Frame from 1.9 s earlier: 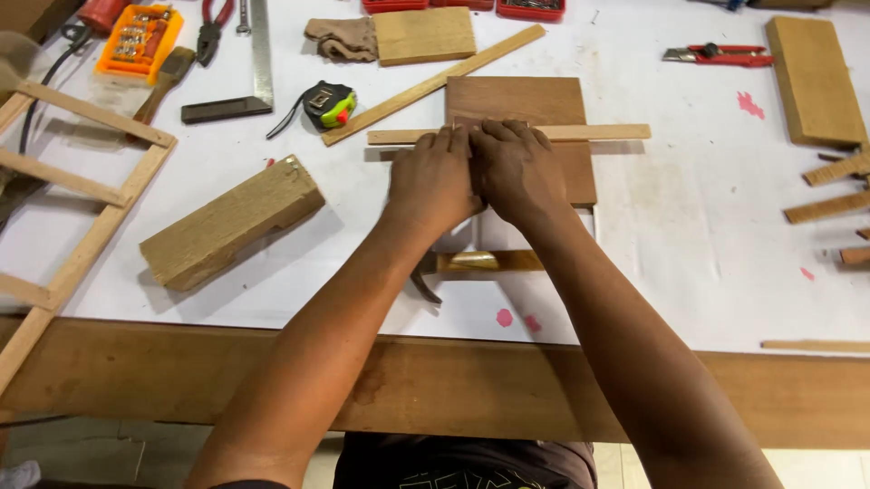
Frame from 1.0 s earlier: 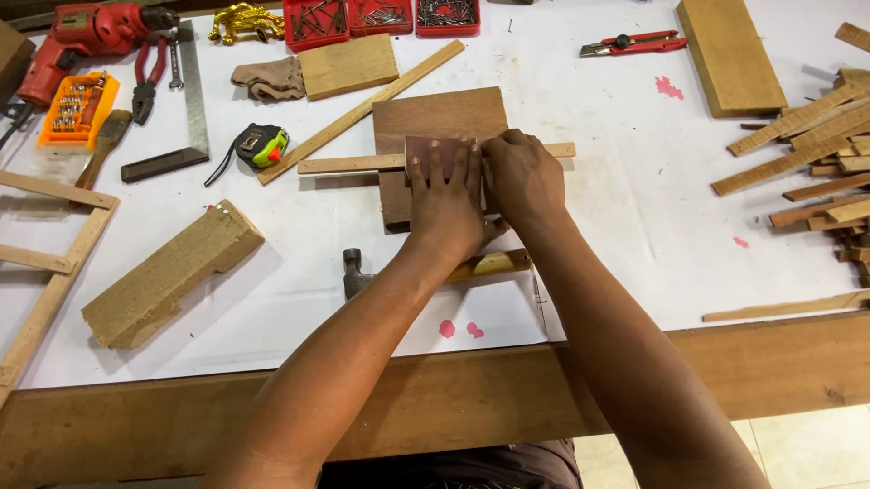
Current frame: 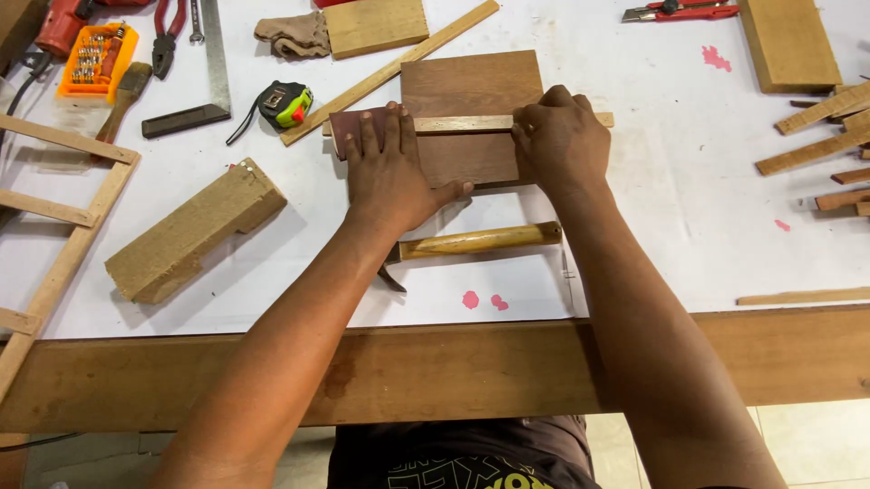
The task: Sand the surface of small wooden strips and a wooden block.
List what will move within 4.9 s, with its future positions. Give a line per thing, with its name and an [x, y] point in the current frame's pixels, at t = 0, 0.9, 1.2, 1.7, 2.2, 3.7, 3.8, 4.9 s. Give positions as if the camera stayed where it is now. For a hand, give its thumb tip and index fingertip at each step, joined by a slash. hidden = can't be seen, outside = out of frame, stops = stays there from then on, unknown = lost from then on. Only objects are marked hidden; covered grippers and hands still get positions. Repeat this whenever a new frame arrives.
folded maroon sandpaper: [364, 132] [488, 139] [424, 128] [392, 141] [428, 133] [439, 140] [468, 138] [486, 139]
left hand: [470, 192]/[406, 116] [486, 147]/[499, 117] [423, 139]/[434, 109] [390, 156]/[401, 121] [430, 149]/[434, 118] [445, 152]/[445, 120] [470, 153]/[473, 122] [495, 158]/[498, 125]

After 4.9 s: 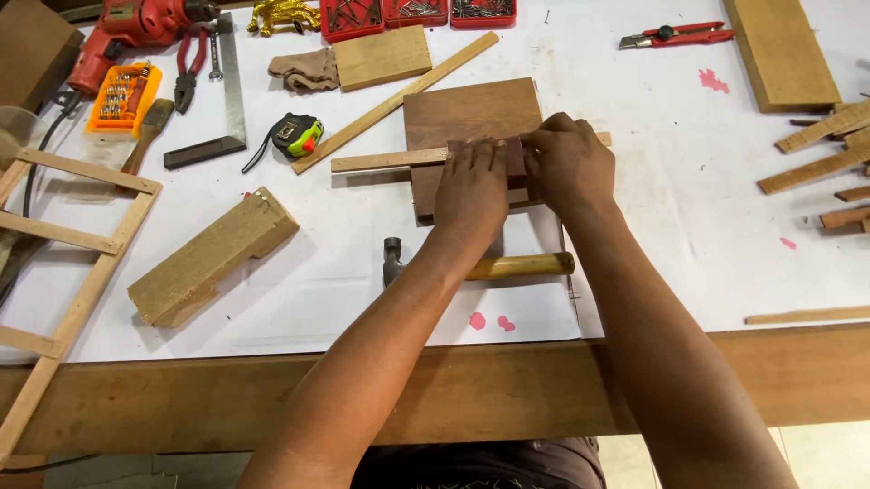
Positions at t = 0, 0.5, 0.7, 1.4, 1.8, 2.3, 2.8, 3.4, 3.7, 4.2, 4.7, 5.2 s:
folded maroon sandpaper: [487, 158] [368, 165] [464, 166] [363, 170] [490, 158] [360, 170] [490, 158] [365, 209] [368, 215] [374, 225] [374, 225] [385, 174]
left hand: [496, 176]/[498, 144] [376, 183]/[374, 151] [472, 178]/[476, 148] [375, 186]/[375, 152] [499, 176]/[504, 143] [371, 186]/[368, 151] [493, 178]/[501, 145] [370, 217]/[368, 179] [398, 193]/[383, 161] [410, 176]/[397, 159] [376, 209]/[374, 188] [395, 195]/[381, 152]
right hand: [530, 150]/[524, 142] [531, 150]/[531, 145] [527, 149]/[524, 144] [534, 149]/[533, 142] [532, 144]/[529, 139] [539, 146]/[541, 142] [534, 145]/[532, 142] [515, 156]/[517, 147] [520, 156]/[523, 147] [516, 157]/[520, 149] [479, 184]/[476, 170] [458, 192]/[453, 174]

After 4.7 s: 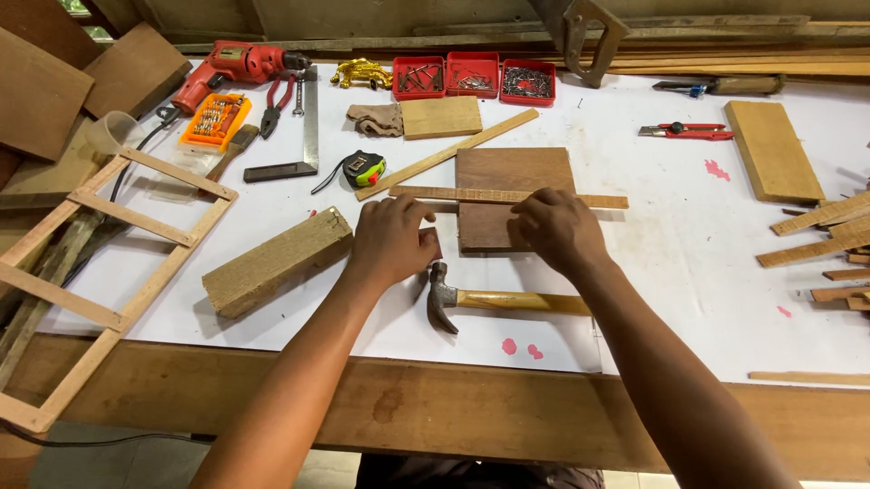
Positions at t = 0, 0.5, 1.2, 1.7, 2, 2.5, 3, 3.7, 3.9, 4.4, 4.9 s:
folded maroon sandpaper: [426, 244] [445, 202] [509, 201] [440, 200] [524, 197] [422, 195] [525, 200] [474, 201] [526, 200] [421, 195] [529, 205]
left hand: [430, 232]/[429, 214] [449, 222]/[443, 184] [504, 214]/[514, 191] [436, 210]/[441, 187] [522, 211]/[529, 190] [425, 211]/[425, 186] [529, 213]/[536, 194] [478, 215]/[482, 194] [531, 212]/[537, 194] [422, 207]/[425, 183] [531, 220]/[537, 198]
right hand: [520, 222]/[519, 210] [502, 226]/[499, 212] [556, 213]/[557, 209] [556, 217]/[554, 201] [559, 211]/[551, 200] [562, 218]/[557, 199] [563, 220]/[552, 198] [564, 216]/[558, 199] [566, 218]/[555, 198] [569, 219]/[561, 198] [572, 223]/[557, 198]

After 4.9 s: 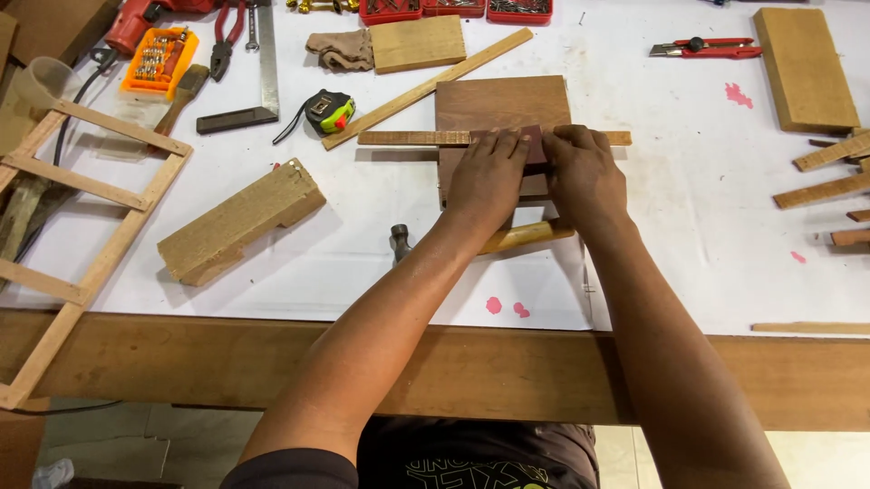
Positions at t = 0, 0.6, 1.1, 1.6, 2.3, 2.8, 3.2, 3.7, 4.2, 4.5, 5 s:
thin wooden strip: [495, 139] [504, 136] [499, 136] [449, 144] stops
folded maroon sandpaper: [511, 147] [455, 141] [530, 145] [464, 154] [560, 133] [484, 144] [553, 134] [492, 139] [506, 138] [469, 145] [541, 134]
left hand: [513, 164]/[521, 138] [452, 157]/[457, 128] [516, 167]/[518, 120] [416, 159]/[424, 142] [421, 157]/[426, 141] [420, 153]/[413, 159] [419, 154]/[420, 142] [421, 153]/[419, 149] stops
right hand: [559, 166]/[543, 137] [555, 156]/[550, 136] [552, 147]/[555, 112] [439, 185]/[459, 138] [529, 155]/[549, 118] [461, 169]/[474, 136] [527, 152]/[544, 121] [471, 163]/[481, 136] [482, 160]/[493, 127] [450, 171]/[458, 138] [520, 151]/[529, 124]

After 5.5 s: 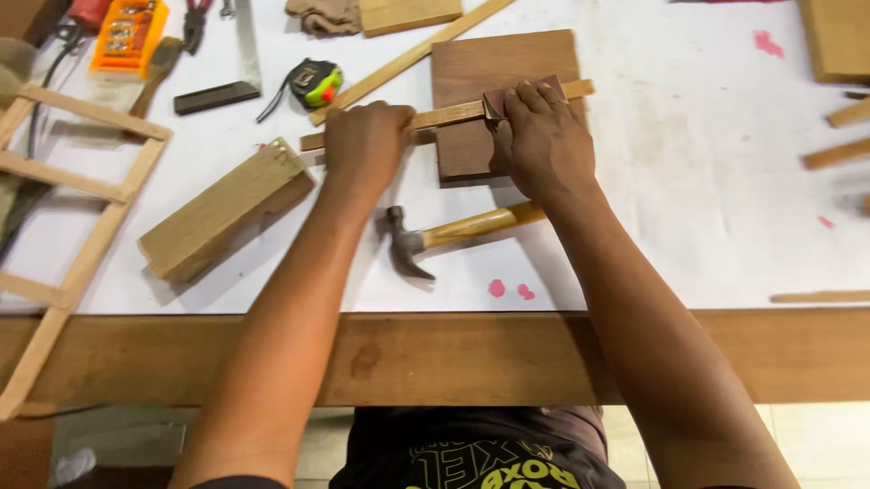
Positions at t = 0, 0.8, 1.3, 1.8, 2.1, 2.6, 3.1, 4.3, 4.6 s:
thin wooden strip: [447, 115] [456, 85] [627, 91] [696, 110] [685, 127] [670, 130] [670, 136] [684, 46] [684, 46]
folded maroon sandpaper: [522, 101] [456, 153] [471, 148] stops
thick notched wooden block: [226, 211] [226, 211] [226, 211] [226, 211] [226, 211] [226, 211] [226, 211] [287, 179] [264, 198]
left hand: [410, 127]/[408, 127] [411, 103]/[409, 102] [604, 82]/[617, 62] [715, 75]/[739, 60] [705, 82]/[723, 75] [675, 93]/[698, 80] [672, 94]/[684, 85] [243, 195]/[218, 156] [218, 257]/[195, 201]
right hand: [506, 121]/[513, 91] [458, 158]/[469, 124] [687, 123]/[683, 88] [753, 146]/[757, 121] [734, 152]/[741, 124] [728, 150]/[722, 125] [723, 150]/[715, 128] [278, 191]/[243, 154] [258, 203]/[236, 183]

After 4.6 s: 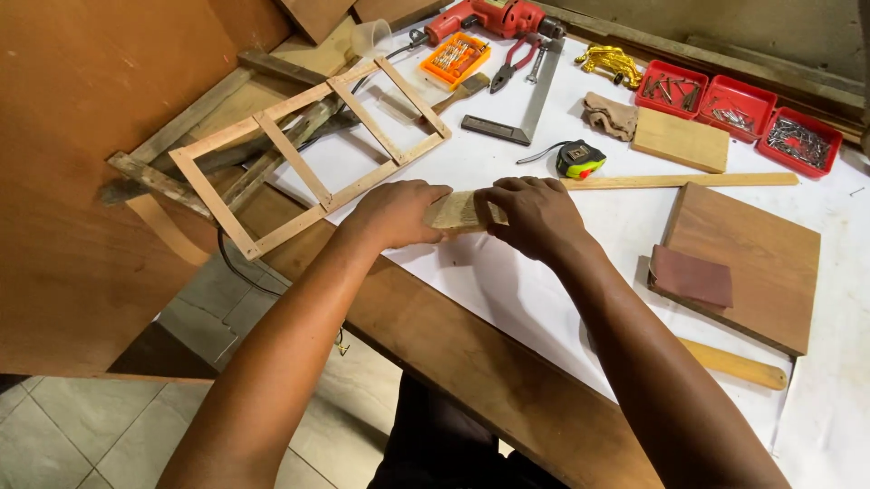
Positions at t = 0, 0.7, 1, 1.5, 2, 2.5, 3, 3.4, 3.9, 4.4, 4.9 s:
thick notched wooden block: [459, 212] [503, 122] [508, 101] [450, 152] [412, 199] [390, 204] [398, 184] [389, 183] stops
left hand: [442, 242]/[449, 193] [471, 139]/[489, 85] [485, 111]/[500, 63] [430, 172]/[429, 119] [403, 231]/[385, 177] [397, 243]/[352, 201] [405, 229]/[365, 170] [581, 242]/[579, 188] [675, 247]/[679, 222] [675, 176]/[685, 161] [660, 196]/[659, 179]
right hand: [490, 220]/[482, 197] [532, 127]/[529, 109] [537, 102]/[535, 81] [487, 161]/[470, 128] [447, 189]/[420, 169] [418, 184]/[390, 177] [444, 185]/[416, 163] [603, 216]/[592, 190] [731, 263]/[741, 246] [738, 201]/[741, 182] [728, 192]/[730, 173]

